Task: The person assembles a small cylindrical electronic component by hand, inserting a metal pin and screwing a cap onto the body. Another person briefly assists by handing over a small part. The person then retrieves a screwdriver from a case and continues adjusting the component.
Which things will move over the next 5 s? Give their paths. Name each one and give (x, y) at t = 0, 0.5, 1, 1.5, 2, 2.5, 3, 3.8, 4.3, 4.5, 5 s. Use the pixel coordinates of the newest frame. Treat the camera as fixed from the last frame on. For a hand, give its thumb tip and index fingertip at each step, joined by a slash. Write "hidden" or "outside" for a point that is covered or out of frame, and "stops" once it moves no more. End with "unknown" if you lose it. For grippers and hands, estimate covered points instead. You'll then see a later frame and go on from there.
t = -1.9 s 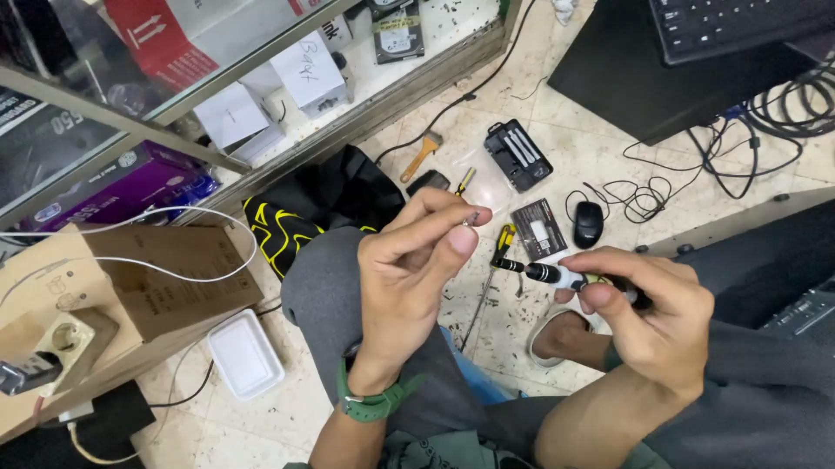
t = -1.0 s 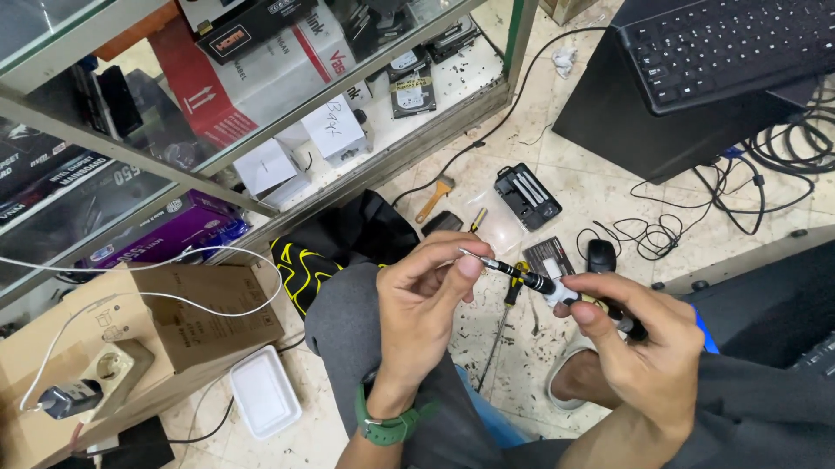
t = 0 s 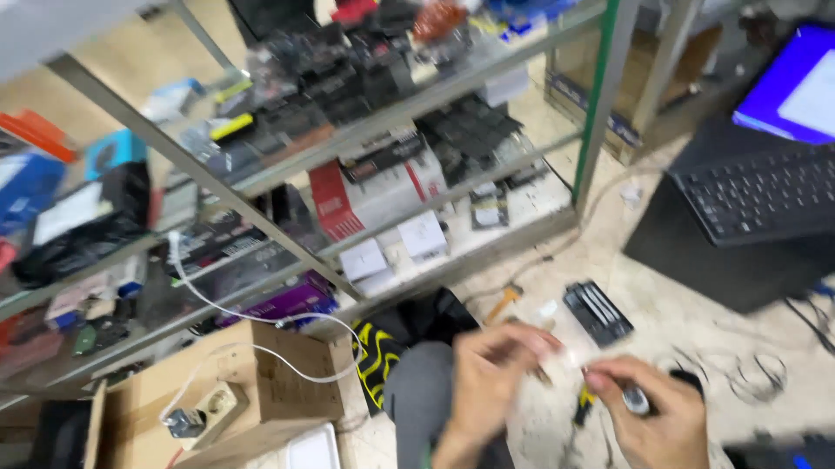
black and white precision screwdriver handle with yellow label: (635, 400) (659, 361) (636, 363) (644, 369) (647, 377) (647, 407) (677, 401) (633, 447) (606, 451) (602, 464) outside
thin silver metal bit shaft: (604, 361) (614, 349) (591, 351) (610, 351) (603, 372) (600, 407) (648, 370) hidden hidden hidden hidden
short black bit holder extension: (678, 349) (708, 324) (672, 328) (683, 330) (677, 359) (683, 417) (751, 370) (732, 422) (657, 430) (645, 447) (659, 454)
left hand: (545, 343)/(547, 357) (616, 446)/(620, 445) (623, 422)/(624, 414) (624, 428)/(627, 422) (620, 429)/(618, 424) (615, 438)/(613, 422) (641, 467)/(647, 459) outside outside outside outside
right hand: (591, 374)/(594, 377) (621, 344)/(603, 362) (598, 348)/(581, 360) (621, 348)/(598, 367) (613, 369)/(588, 383) (602, 393)/(590, 408) (654, 374)/(632, 383) (794, 421)/(765, 396) (671, 418)/(666, 436) (667, 431)/(657, 450) (680, 437)/(668, 462)

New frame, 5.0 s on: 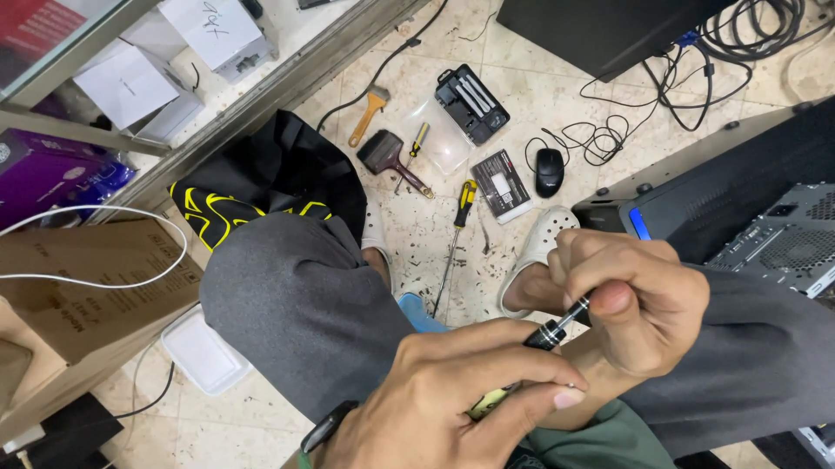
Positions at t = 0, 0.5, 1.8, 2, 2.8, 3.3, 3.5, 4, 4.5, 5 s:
black and white precision screwdriver handle with yellow label: (511, 378) (491, 362) (389, 18) (374, 23) (392, 37) (395, 39) (397, 39) (404, 71) (410, 98) (398, 78)
thin silver metal bit shaft: hidden hidden outside outside outside outside outside (552, 13) (550, 46) (531, 72)
short black bit holder extension: (577, 310) (563, 291) outside outside outside outside outside outside (481, 45) outside
left hand: (567, 390)/(574, 382) (557, 376)/(564, 363) (439, 30)/(455, 23) (430, 24)/(446, 21) (457, 46)/(462, 33) (459, 42)/(466, 37) (460, 49)/(466, 45) (461, 94)/(474, 94) (457, 146)/(464, 151) (459, 105)/(473, 98)
right hand: (614, 298)/(577, 304) (625, 257)/(558, 249) outside outside outside outside outside (519, 22)/outside (531, 67)/(543, 7) (530, 83)/(539, 57)

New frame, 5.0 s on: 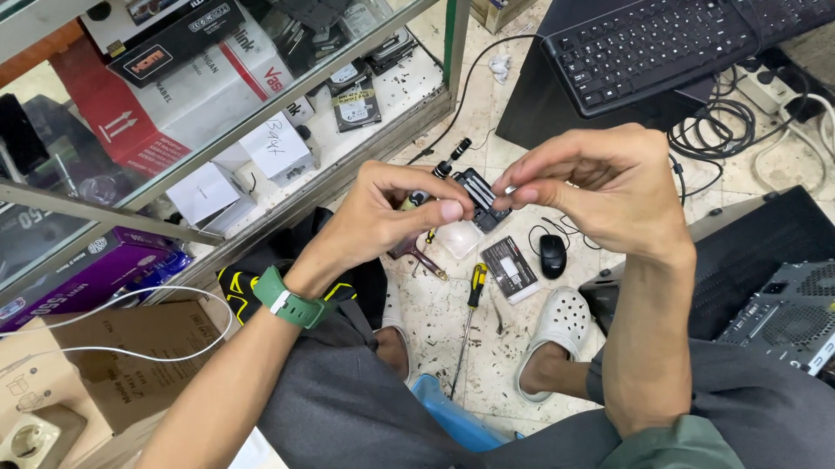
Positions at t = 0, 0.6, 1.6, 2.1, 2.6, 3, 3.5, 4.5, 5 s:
black and white precision screwdriver handle with yellow label: (420, 195) (416, 180) (419, 183) (433, 158) (429, 153) (429, 149) (399, 127) (407, 151) hidden
thin silver metal bit shaft: (510, 190) (485, 192) (474, 191) (474, 193) (491, 176) (486, 180) (495, 174) hidden hidden
short black bit holder extension: (461, 149) (444, 127) (451, 133) (452, 130) (445, 127) (444, 122) (403, 100) (411, 116) hidden
left hand: (462, 212)/(472, 207) (456, 191)/(468, 174) (435, 191)/(465, 175) (422, 185)/(455, 196) (414, 194)/(443, 212) (430, 167)/(489, 196) (439, 199)/(447, 204) (446, 161)/(454, 167) (398, 117)/(397, 123)
right hand: (510, 197)/(514, 182) (481, 210)/(491, 192) (476, 202)/(466, 172) (474, 196)/(474, 188) (479, 187)/(489, 167) (479, 196)/(491, 172) (483, 182)/(482, 161) (486, 181)/(523, 128) (443, 198)/(445, 172)

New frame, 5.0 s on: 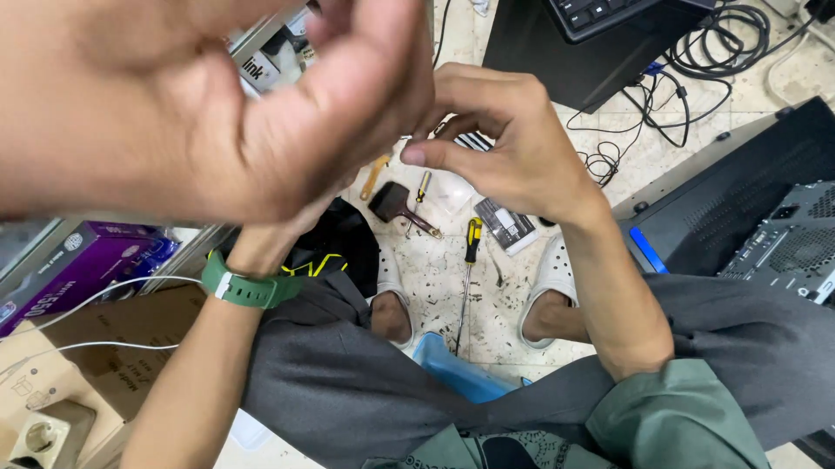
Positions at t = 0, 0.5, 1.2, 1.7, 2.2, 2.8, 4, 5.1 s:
black and white precision screwdriver handle with yellow label: hidden hidden hidden (381, 104) (406, 155) (399, 159) (430, 153) (444, 178)
short black bit holder extension: hidden hidden hidden hidden (446, 71) hidden (432, 138) (443, 154)
left hand: (329, 56)/(335, 65) (298, 129)/(337, 101) (371, 91)/(390, 98) (377, 80)/(378, 76) (443, 94)/(435, 102) (411, 156)/(408, 159) (454, 139)/(430, 152) (455, 153)/(455, 159)
right hand: (401, 151)/(399, 120) (453, 86)/(448, 84) (447, 84)/(447, 86) (456, 69)/(453, 59) (514, 41)/(551, 32) (451, 215)/(447, 199) (469, 152)/(485, 140) (468, 153)/(482, 127)

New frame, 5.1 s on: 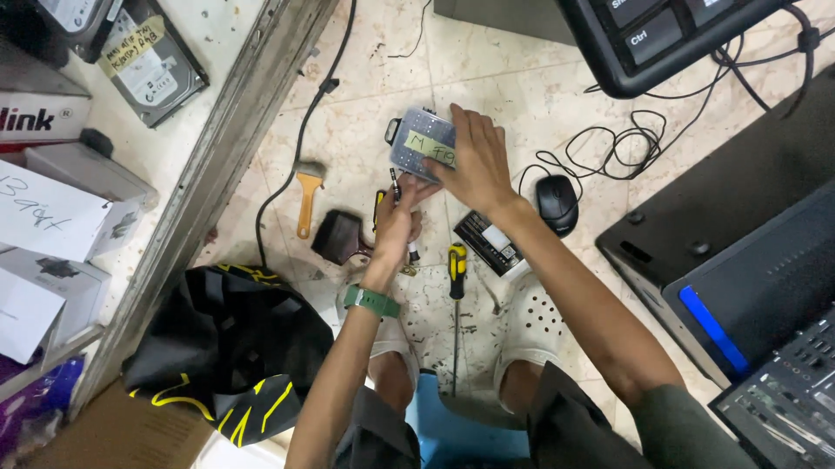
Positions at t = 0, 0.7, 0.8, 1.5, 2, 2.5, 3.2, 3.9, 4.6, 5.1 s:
black and white precision screwdriver handle with yellow label: (402, 215) (401, 227) (383, 232) outside outside outside outside outside outside outside
short black bit holder extension: (394, 177) (375, 186) (372, 187) (189, 428) outside outside outside outside outside outside
left hand: (411, 179)/(414, 176) (383, 175)/(408, 177) (357, 180)/(391, 185) (187, 451)/(249, 401) outside outside outside outside outside outside
right hand: (431, 168)/(446, 121) (430, 184)/(436, 144) (429, 206)/(423, 173) (477, 369)/(464, 341) unknown

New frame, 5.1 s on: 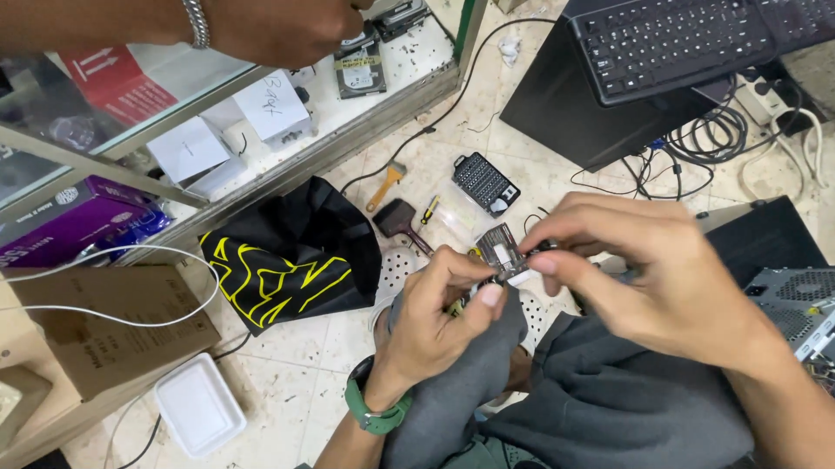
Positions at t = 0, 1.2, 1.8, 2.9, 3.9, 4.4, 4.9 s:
black and white precision screwdriver handle with yellow label: (470, 296) (495, 309) (501, 305) (496, 305) (492, 317) (510, 155) (464, 199)
thin silver metal bit shaft: hidden (539, 286) (529, 281) (537, 283) (547, 185) (550, 156) (492, 214)
short black bit holder extension: (543, 246) (527, 275) (519, 265) (522, 262) hidden hidden hidden
left hand: (495, 292)/(489, 282) (518, 311)/(525, 293) (526, 308)/(527, 286) (518, 299)/(527, 285) (525, 325)/(531, 308) (514, 163)/(516, 163) (487, 203)/(487, 200)
right hand: (532, 264)/(522, 252) (556, 303)/(552, 271) (539, 301)/(536, 275) (535, 296)/(548, 272) (544, 307)/(526, 282) (581, 149)/(579, 147) (503, 231)/(498, 230)

